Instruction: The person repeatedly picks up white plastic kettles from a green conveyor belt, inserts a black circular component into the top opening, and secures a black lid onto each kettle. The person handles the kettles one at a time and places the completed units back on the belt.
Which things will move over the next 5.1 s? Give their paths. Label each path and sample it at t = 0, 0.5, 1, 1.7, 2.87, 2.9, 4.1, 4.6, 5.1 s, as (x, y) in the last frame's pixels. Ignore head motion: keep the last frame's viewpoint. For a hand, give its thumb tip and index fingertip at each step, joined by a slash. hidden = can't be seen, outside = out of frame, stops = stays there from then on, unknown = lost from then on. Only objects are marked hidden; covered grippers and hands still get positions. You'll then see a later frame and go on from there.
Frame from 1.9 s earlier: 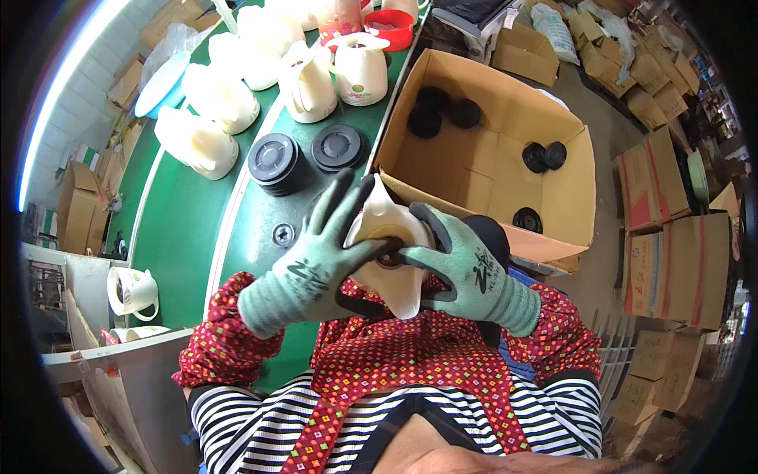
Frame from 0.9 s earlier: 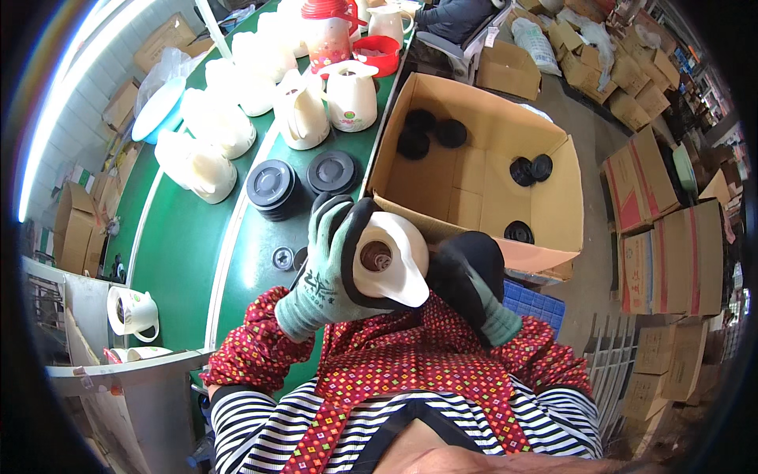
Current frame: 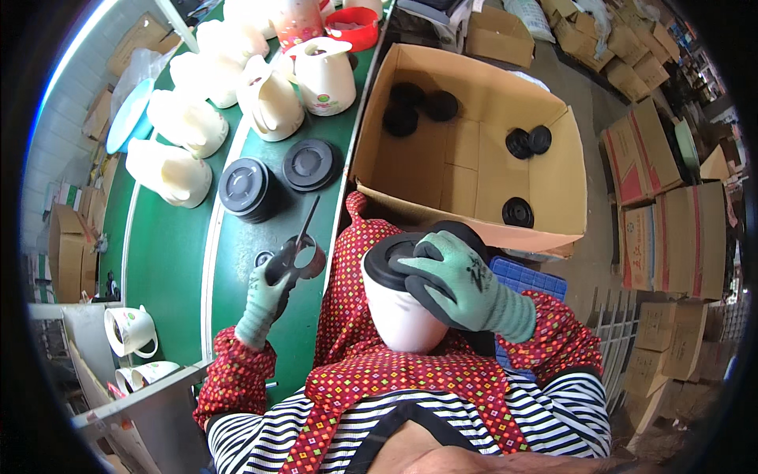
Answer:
white plastic kettle: (405, 306) (427, 270) (447, 292) (399, 296) (207, 263) (194, 263) (145, 210) stops
white plastic kettle: (129, 329) (129, 329) (129, 329) (129, 329) (129, 329) (129, 329) (139, 301) (219, 265) (320, 263)
black round lid: (400, 261) (427, 259) (452, 270) (387, 269) hidden hidden hidden hidden hidden
black socket wrench with rod handle: (303, 251) (413, 223) (437, 238) (402, 234) (280, 262) stops
left hand: (294, 272)/(290, 249) (380, 245)/(398, 195) (455, 254)/(454, 199) (386, 206)/(390, 188) (218, 311)/(221, 297) (204, 304)/(208, 291) (143, 295)/(132, 303) (256, 307)/(238, 289) (288, 280)/(286, 251)
right hand: (414, 288)/(402, 261) (398, 209)/(395, 198) (418, 225)/(409, 214) (412, 272)/(417, 219) (324, 225)/(317, 216) (325, 235)/(318, 220) (324, 274)/(312, 253) (247, 241)/(255, 217) (390, 226)/(368, 212)

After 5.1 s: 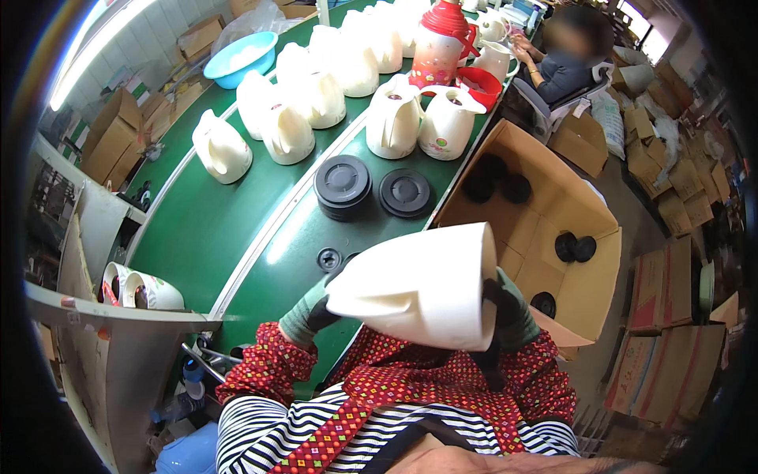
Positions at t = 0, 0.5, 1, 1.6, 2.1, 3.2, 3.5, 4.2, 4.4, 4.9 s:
white plastic kettle: (417, 288) (339, 271) (347, 273) (416, 296) (442, 316) (440, 348) (447, 335) (458, 330) (459, 325) (459, 335)
black round lid: (406, 192) (403, 190) (412, 211) (473, 288) (499, 309) (504, 353) (519, 339) hidden hidden hidden
left hand: (358, 287)/(363, 260) (328, 275)/(337, 252) (333, 276)/(340, 253) (356, 271)/(359, 253) (366, 280)/(361, 260) (419, 308)/(434, 275) (402, 301)/(418, 270) (422, 304)/(450, 248) (396, 344)/(449, 303) (418, 364)/(452, 339)
right hand: (483, 282)/(460, 261) (387, 219)/(400, 178) (409, 236)/(419, 184) (472, 282)/(458, 252) (498, 293)/(481, 254) (461, 413)/(481, 331) (477, 377)/(496, 318) (451, 352)/(462, 302) (458, 367)/(458, 317) (456, 368)/(449, 338)

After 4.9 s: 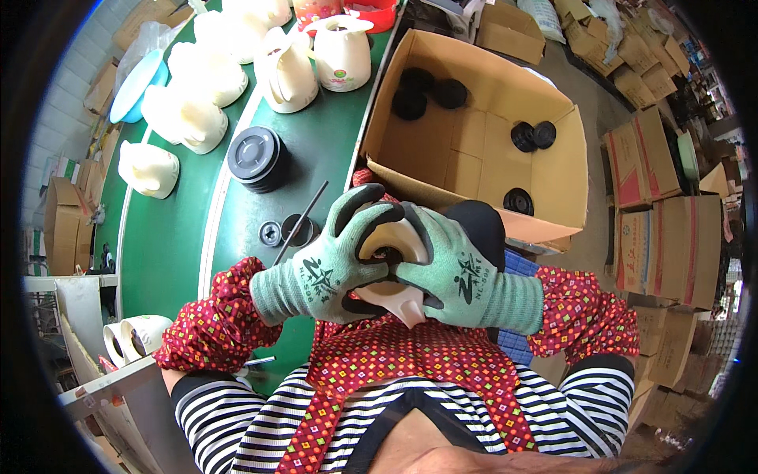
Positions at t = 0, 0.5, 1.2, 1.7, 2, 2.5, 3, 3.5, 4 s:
white plastic kettle: (393, 263) (398, 240) (410, 279) (414, 304) (403, 306) (385, 309) (367, 312) (412, 280) (403, 183)
black round lid: hidden (443, 224) (417, 231) (445, 223) (433, 229) (416, 238) (400, 246) (425, 225) hidden
black socket wrench with rod handle: (298, 229) (298, 229) (300, 228) (432, 182) (429, 191) (424, 203) (420, 212) (319, 191) (309, 219)
left hand: (371, 307)/(393, 268) (398, 296)/(427, 245) (291, 250)/(288, 219) (399, 201)/(410, 172) (490, 215)/(510, 184) (484, 226)/(476, 164) (411, 179)/(420, 173) (303, 210)/(297, 210) (332, 285)/(310, 230)
right hand: (415, 299)/(392, 268) (420, 181)/(396, 181) (442, 219)/(436, 221) (422, 175)/(414, 159) (424, 183)/(417, 172) (432, 195)/(417, 186) (432, 255)/(440, 196) (439, 274)/(444, 219) (459, 135)/(428, 135)

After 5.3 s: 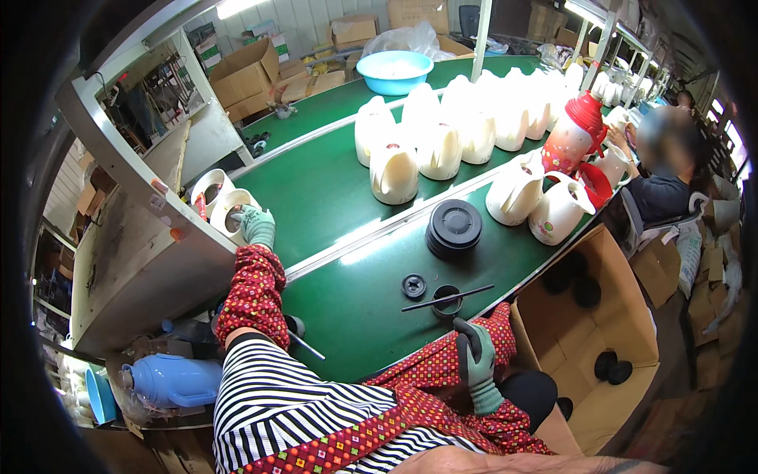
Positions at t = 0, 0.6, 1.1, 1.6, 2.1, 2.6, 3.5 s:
white plastic kettle: (236, 216) (414, 252) (478, 327) (397, 300) (387, 289) (436, 310) (487, 349)
black round lid: (456, 223) (456, 223) (456, 223) (456, 220) (456, 224) (497, 306) (554, 375)
left hand: (268, 208)/(237, 208) (396, 296)/(400, 282) (421, 306)/(435, 292) (394, 297)/(403, 273) (377, 283)/(381, 261) (425, 313)/(437, 291) (458, 315)/(465, 289)
right hand: (460, 337)/(459, 324) (459, 270)/(464, 259) (538, 339)/(516, 316) (434, 248)/(452, 208) (441, 238)/(457, 205) (476, 334)/(508, 277) (546, 387)/(569, 339)

